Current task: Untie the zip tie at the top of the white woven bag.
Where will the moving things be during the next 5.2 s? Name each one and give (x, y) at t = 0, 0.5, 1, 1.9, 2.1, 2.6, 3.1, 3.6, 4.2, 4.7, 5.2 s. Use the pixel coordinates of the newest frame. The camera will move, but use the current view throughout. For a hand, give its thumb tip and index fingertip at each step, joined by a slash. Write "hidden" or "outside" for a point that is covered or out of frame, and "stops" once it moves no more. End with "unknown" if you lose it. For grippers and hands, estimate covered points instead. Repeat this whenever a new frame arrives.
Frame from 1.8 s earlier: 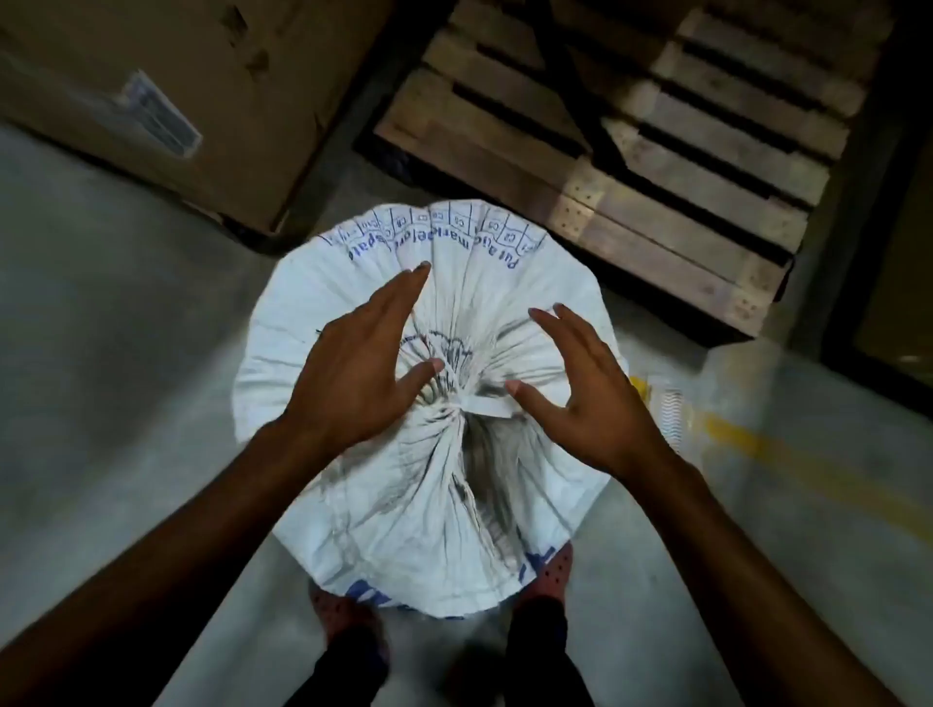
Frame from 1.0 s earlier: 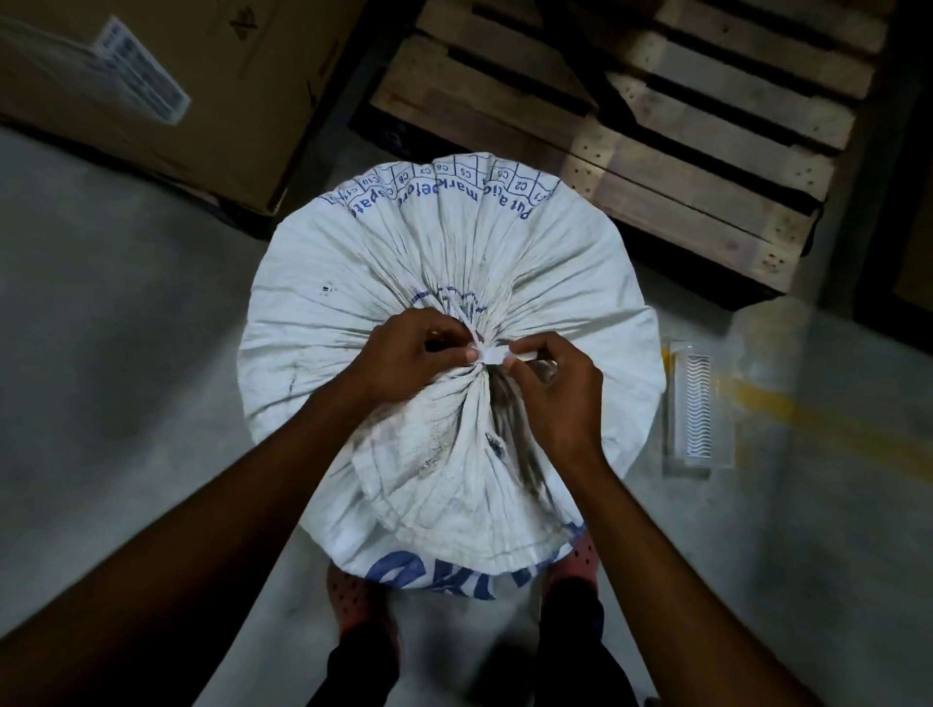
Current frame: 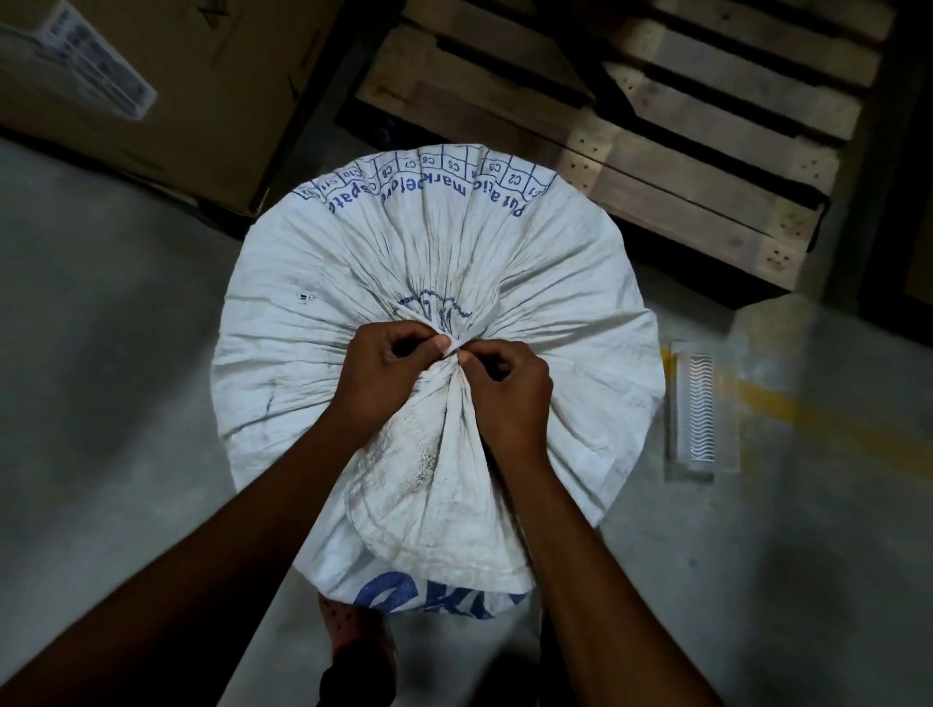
white zip tie: (459, 346) (468, 347) (462, 362) (482, 341) (499, 341) (575, 381) (537, 375) (556, 391) (694, 386) (732, 360) (806, 387)
white woven bag with blue print: (440, 379) (440, 379) (440, 379) (440, 379) (440, 379) (440, 379) (445, 380) (447, 382) (427, 377) (425, 376) (293, 358)
left hand: (445, 342)/(447, 354) (451, 340)/(457, 351) (454, 356)/(445, 378) (443, 342)/(445, 359) (440, 338)/(444, 354) (457, 343)/(451, 343) (490, 377)/(431, 354) (517, 371)/(450, 331) (559, 423)/(536, 377) (615, 389)/(581, 389) (739, 382)/(721, 359)
right hand: (465, 355)/(466, 350) (482, 360)/(475, 354) (464, 370)/(467, 370) (516, 352)/(512, 334) (550, 377)/(559, 347) (558, 386)/(579, 379) (521, 390)/(518, 370) (549, 404)/(539, 388) (689, 386)/(685, 369) (718, 368)/(718, 352) (791, 403)/(794, 387)

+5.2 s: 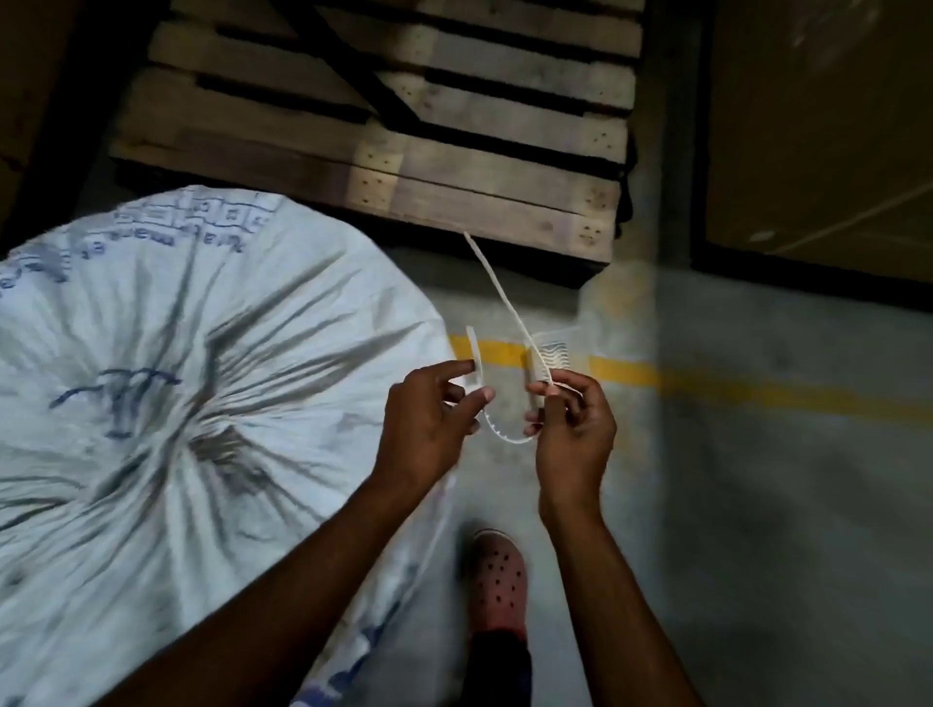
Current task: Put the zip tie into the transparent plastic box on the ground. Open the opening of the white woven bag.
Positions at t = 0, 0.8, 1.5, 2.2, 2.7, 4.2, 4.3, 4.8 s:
white zip tie: (548, 379) (598, 402) (580, 411) hidden hidden hidden hidden hidden
white woven bag with blue print: (168, 445) (168, 445) (168, 445) (168, 445) (168, 445) outside outside (30, 530)
left hand: (487, 388)/(475, 365) (570, 386)/(562, 378) (559, 408)/(546, 410) (505, 324)/(492, 259) (60, 454)/outside outside outside (57, 605)/(75, 564)
right hand: (553, 395)/(550, 378) (601, 412)/(601, 397) (595, 436)/(593, 435) (524, 349)/(532, 274) (138, 461)/(131, 376) outside outside (215, 336)/(175, 325)

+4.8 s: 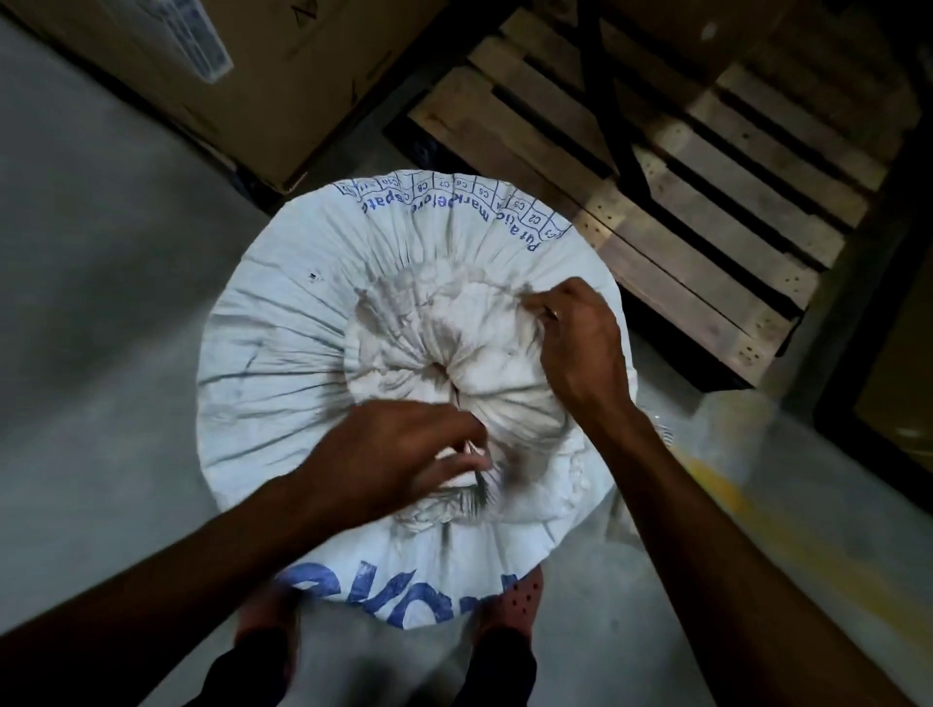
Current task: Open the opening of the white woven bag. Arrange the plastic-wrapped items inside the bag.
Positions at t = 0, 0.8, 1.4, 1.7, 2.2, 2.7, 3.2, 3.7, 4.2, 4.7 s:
white woven bag with blue print: (417, 394) (418, 395) (413, 398) (411, 398) (415, 391) (414, 404) (398, 391) (398, 403) (400, 403) (415, 401)
left hand: (484, 458)/(473, 435) (433, 423)/(440, 379) (401, 424)/(355, 397) (382, 380)/(346, 376) (356, 394)/(398, 263) (421, 405)/(438, 357) (382, 414)/(355, 294) (341, 435)/(310, 265) (295, 461)/(322, 276) (398, 340)/(415, 258)
right hand: (552, 322)/(527, 301) (514, 363)/(470, 349) (508, 351)/(504, 359) (453, 433)/(450, 389) (469, 503)/(475, 477) (443, 515)/(479, 495) (463, 405)/(426, 278) (484, 417)/(466, 238) (501, 432)/(450, 283) (474, 485)/(422, 449)

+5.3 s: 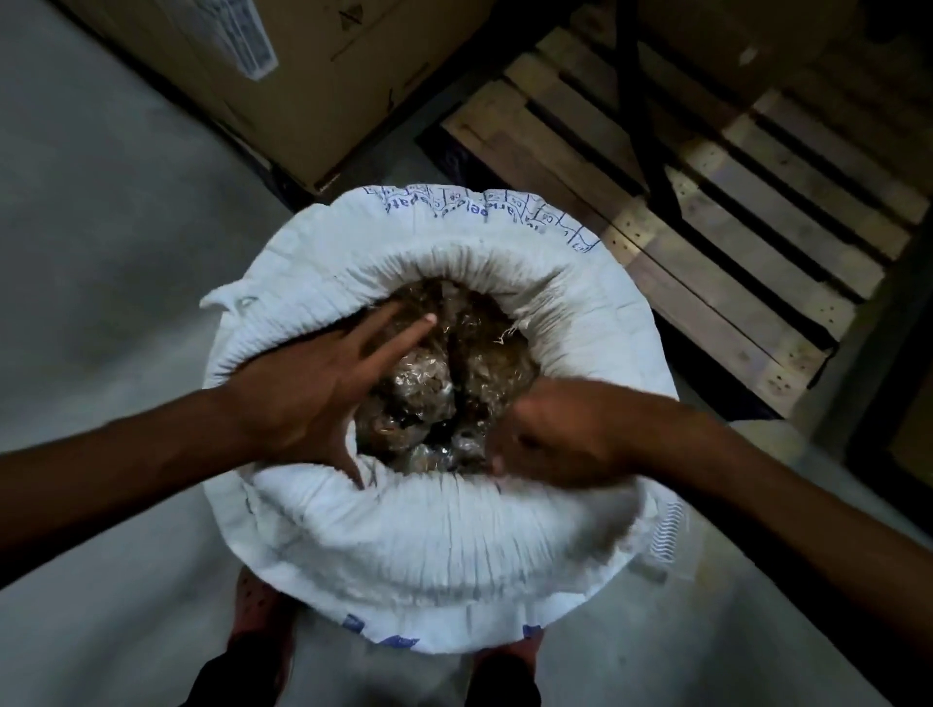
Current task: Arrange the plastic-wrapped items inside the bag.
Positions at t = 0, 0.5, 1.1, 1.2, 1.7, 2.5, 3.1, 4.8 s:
white woven bag with blue print: (440, 415) (413, 395) (410, 380) (411, 380) (414, 381) (421, 384) (416, 393) (391, 381)
left hand: (372, 505)/(423, 316) (309, 443)/(357, 273) (299, 413)/(347, 244) (299, 410)/(348, 242) (318, 404)/(356, 230) (335, 413)/(377, 231) (345, 324)/(389, 254) (393, 248)/(476, 218)
right hand: (504, 449)/(489, 457) (550, 421)/(517, 254) (563, 401)/(515, 239) (562, 402)/(512, 239) (561, 398)/(507, 240) (552, 405)/(500, 246) (538, 408)/(484, 253) (378, 604)/(283, 519)

